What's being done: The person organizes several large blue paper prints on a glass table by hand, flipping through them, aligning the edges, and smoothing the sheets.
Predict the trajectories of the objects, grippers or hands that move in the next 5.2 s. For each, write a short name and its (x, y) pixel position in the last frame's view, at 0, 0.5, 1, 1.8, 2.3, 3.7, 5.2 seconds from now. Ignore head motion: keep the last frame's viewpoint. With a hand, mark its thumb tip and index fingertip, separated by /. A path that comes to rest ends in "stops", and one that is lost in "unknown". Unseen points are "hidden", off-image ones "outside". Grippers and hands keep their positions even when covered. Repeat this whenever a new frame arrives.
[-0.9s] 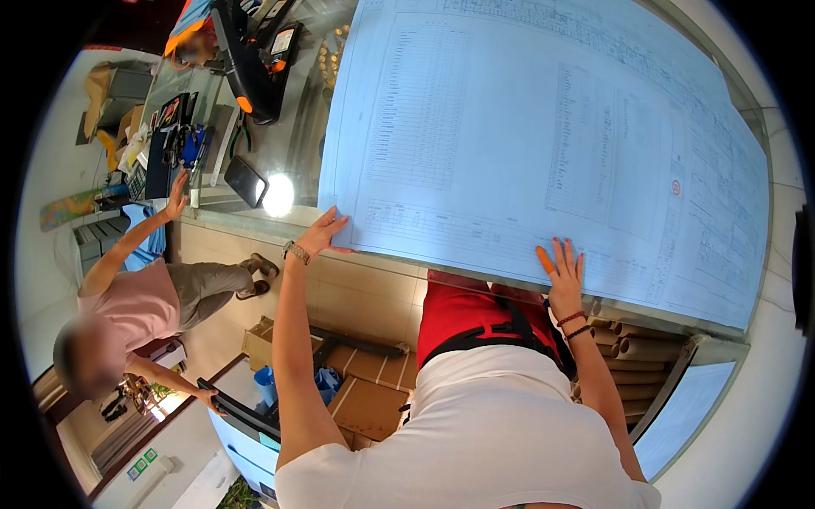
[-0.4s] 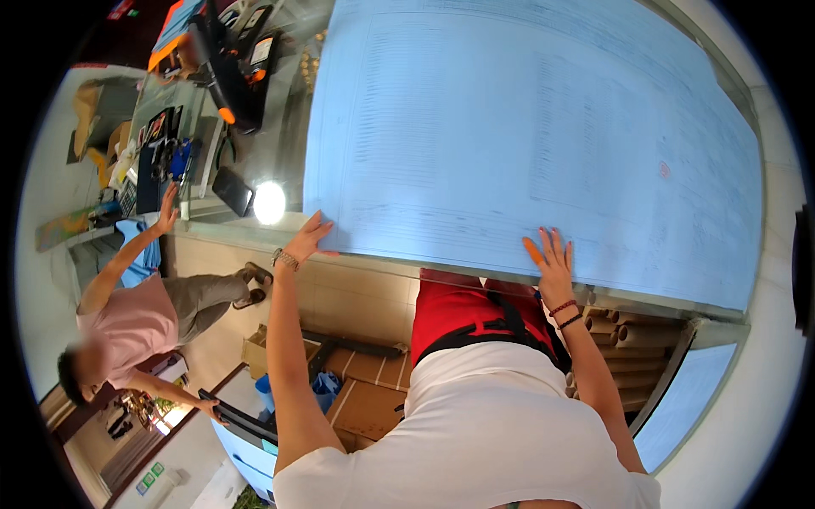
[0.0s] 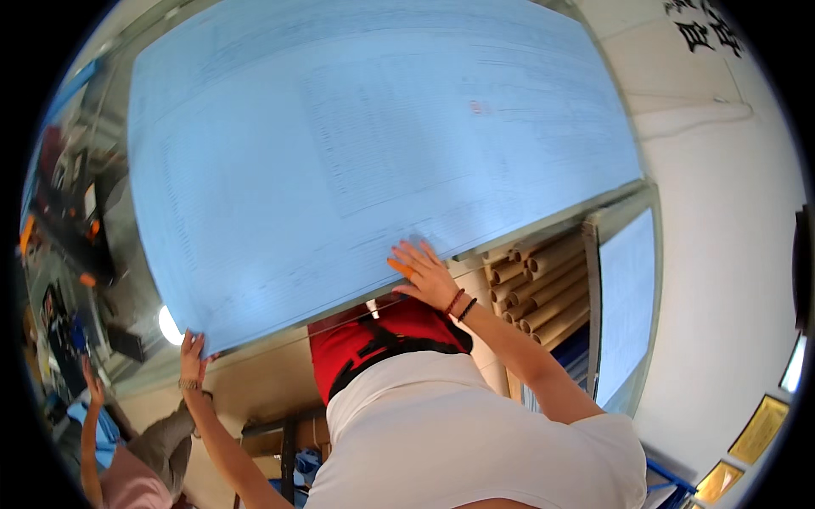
large blue paper print with red stamp: (344, 121) (344, 121) (344, 121) (345, 117) (362, 135) (363, 151) (365, 139)
left hand: (198, 337)/(195, 326) (191, 335)/(191, 327) (185, 341)/(184, 328) (184, 336)/(185, 337) (172, 262)/(165, 264) (155, 149)/(144, 150) (237, 114)/(230, 81)
right hand: (398, 290)/(394, 259) (470, 256)/(469, 233) (471, 259)/(475, 244) (488, 225)/(489, 220) (500, 227)/(495, 225) (458, 157)/(463, 138) outside

